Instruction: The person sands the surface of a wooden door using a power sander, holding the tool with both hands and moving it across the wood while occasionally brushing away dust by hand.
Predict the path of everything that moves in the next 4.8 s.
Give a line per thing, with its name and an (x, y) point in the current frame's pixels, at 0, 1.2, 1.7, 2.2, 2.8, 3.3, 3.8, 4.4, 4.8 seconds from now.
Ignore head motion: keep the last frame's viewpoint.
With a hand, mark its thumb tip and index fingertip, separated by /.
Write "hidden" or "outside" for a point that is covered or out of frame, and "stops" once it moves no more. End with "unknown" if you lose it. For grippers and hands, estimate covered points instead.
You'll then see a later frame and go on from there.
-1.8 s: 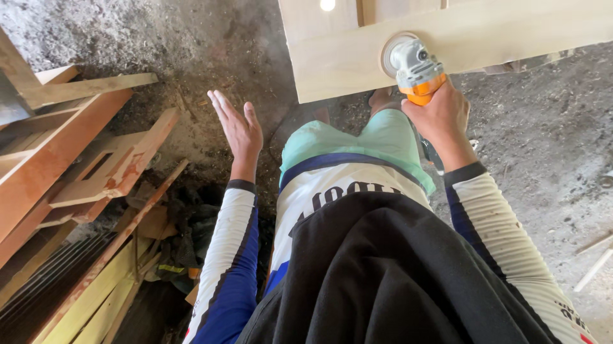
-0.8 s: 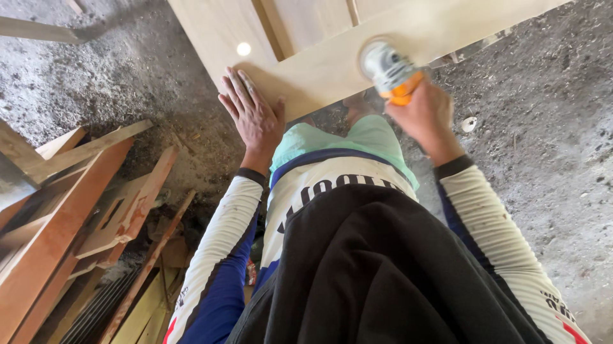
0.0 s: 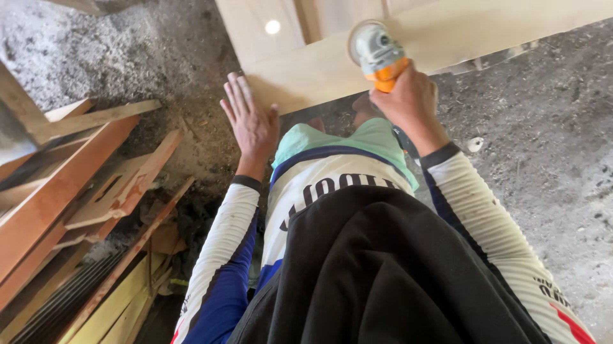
orange and silver power sander: (390, 74) (580, 52) outside (559, 21) outside outside outside outside outside
left hand: (277, 104)/(242, 79) (384, 84)/(350, 40) (384, 59)/(330, 53) (361, 60)/(326, 54) (425, 37)/(378, 49) (540, 32)/(485, 33) outside (449, 57)/(414, 56) (442, 63)/(410, 59)
right hand: (377, 89)/(398, 71) (555, 68)/(582, 50) outside (556, 48)/(574, 20) outside outside outside outside outside

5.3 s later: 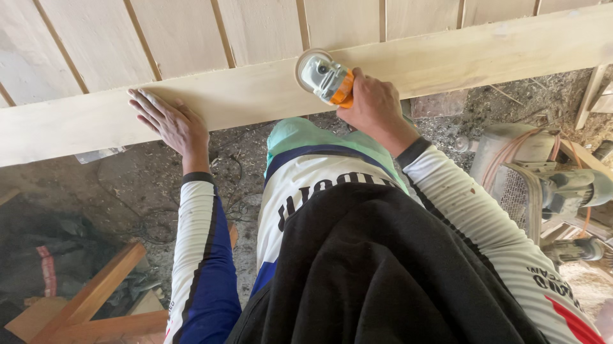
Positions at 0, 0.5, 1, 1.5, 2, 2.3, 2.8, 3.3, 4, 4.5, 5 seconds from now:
orange and silver power sander: (344, 89) (358, 86) (371, 84) (395, 80) (422, 78) (452, 75) (521, 61) (504, 81) (325, 89) (336, 112) (374, 107)
left hand: (173, 99)/(139, 91) (177, 97)/(142, 91) (182, 95)/(148, 88) (188, 94)/(153, 89) (252, 85)/(199, 77) (275, 87)/(224, 73) (279, 91)/(228, 73) (263, 95)/(215, 72) (159, 88)/(113, 89) (162, 83)/(120, 84) (192, 81)/(152, 74)
right hand: (343, 107)/(354, 85) (357, 102)/(368, 82) (367, 102)/(381, 81) (388, 97)/(403, 78) (412, 97)/(431, 75) (438, 92)/(457, 72) (502, 78)/(530, 62) (480, 91)/(497, 84) (316, 110)/(333, 88) (333, 128)/(346, 107) (361, 124)/(382, 103)

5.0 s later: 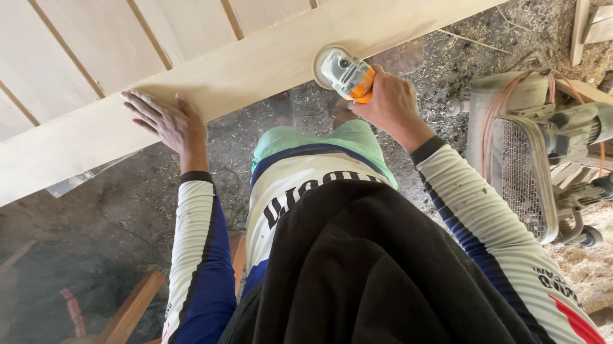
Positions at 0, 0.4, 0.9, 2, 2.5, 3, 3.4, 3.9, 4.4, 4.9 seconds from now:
orange and silver power sander: (362, 86) (366, 80) (379, 80) (500, 42) (534, 19) (396, 68) (301, 93) (339, 90) (376, 72) (411, 66)
left hand: (174, 93)/(133, 93) (171, 94)/(128, 97) (167, 96)/(128, 99) (240, 85)/(181, 92) (205, 102)/(149, 112) (185, 87)/(132, 97) (186, 85)/(138, 88) (174, 89)/(130, 96) (224, 75)/(162, 77) (275, 75)/(208, 64)
right hand: (352, 106)/(369, 80) (360, 97)/(373, 70) (374, 100)/(390, 76) (483, 65)/(505, 45) (509, 31)/(531, 19) (381, 83)/(396, 67) (305, 107)/(313, 87) (337, 105)/(347, 82) (372, 96)/(384, 72) (403, 85)/(420, 61)

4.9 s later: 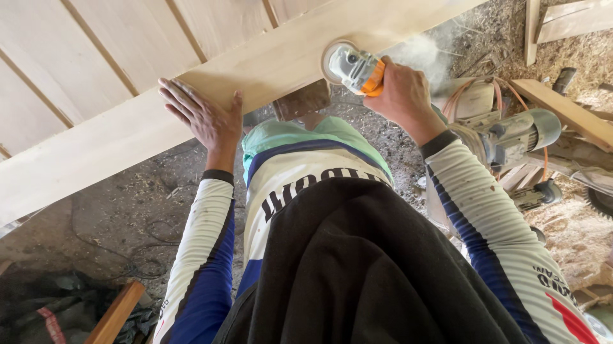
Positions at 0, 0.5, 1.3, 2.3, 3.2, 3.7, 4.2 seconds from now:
orange and silver power sander: (374, 77) (448, 43) (333, 66) (332, 74) (451, 31) (493, 35) (326, 100)
left hand: (241, 89)/(171, 81) (276, 94)/(225, 77) (173, 104)/(122, 103) (154, 105)/(110, 104) (145, 108)/(103, 106) (157, 110)/(119, 108) (177, 98)/(138, 88)
right hand: (367, 96)/(382, 72) (434, 61)/(452, 43) (323, 82)/(339, 62) (329, 92)/(340, 68) (436, 50)/(459, 27) (470, 45)/(482, 42) (319, 115)/(330, 94)

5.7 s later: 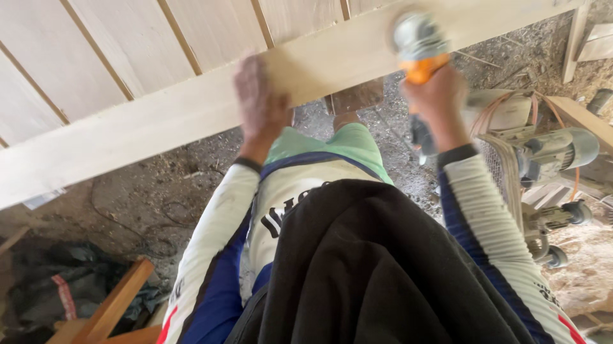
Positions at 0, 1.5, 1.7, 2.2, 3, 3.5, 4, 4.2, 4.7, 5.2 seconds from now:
orange and silver power sander: (424, 67) (506, 26) (435, 52) (311, 90) (378, 70) (454, 59) (366, 58) (356, 52) (398, 35) (423, 28)
left hand: (286, 96)/(260, 56) (333, 79)/(293, 49) (320, 104)/(291, 68) (135, 114)/(97, 141) (269, 63)/(198, 67) (350, 65)/(330, 25) (226, 88)/(179, 73) (176, 89)/(128, 106) (201, 75)/(149, 86) (210, 68)/(160, 79)
right hand: (407, 82)/(426, 71) (486, 41)/(505, 34) (419, 68)/(436, 54) (311, 107)/(321, 88) (374, 88)/(389, 65) (438, 74)/(457, 59) (361, 80)/(377, 55) (356, 68)/(367, 46) (391, 58)/(409, 32) (407, 44)/(428, 26)

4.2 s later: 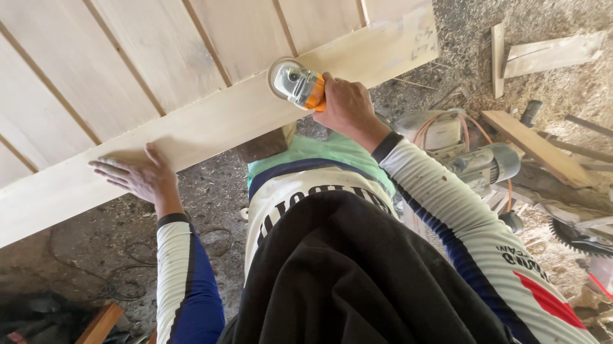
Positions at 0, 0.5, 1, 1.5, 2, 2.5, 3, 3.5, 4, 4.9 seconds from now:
orange and silver power sander: (315, 94) (354, 75) (375, 68) (349, 47) (364, 58) (371, 63) (361, 66) (357, 48) (362, 36) (340, 87)
left hand: (144, 138)/(94, 159) (170, 121)/(116, 137) (178, 114)/(127, 129) (183, 114)/(131, 126) (183, 112)/(131, 126) (184, 112)/(131, 125) (186, 112)/(134, 125) stops
right hand: (318, 108)/(325, 88) (350, 95)/(363, 72) (363, 82)/(379, 66) (344, 68)/(359, 50) (356, 75)/(369, 54) (359, 81)/(371, 62) (356, 84)/(369, 65) (347, 69)/(361, 50) (351, 55)/(363, 33) (339, 106)/(349, 86)

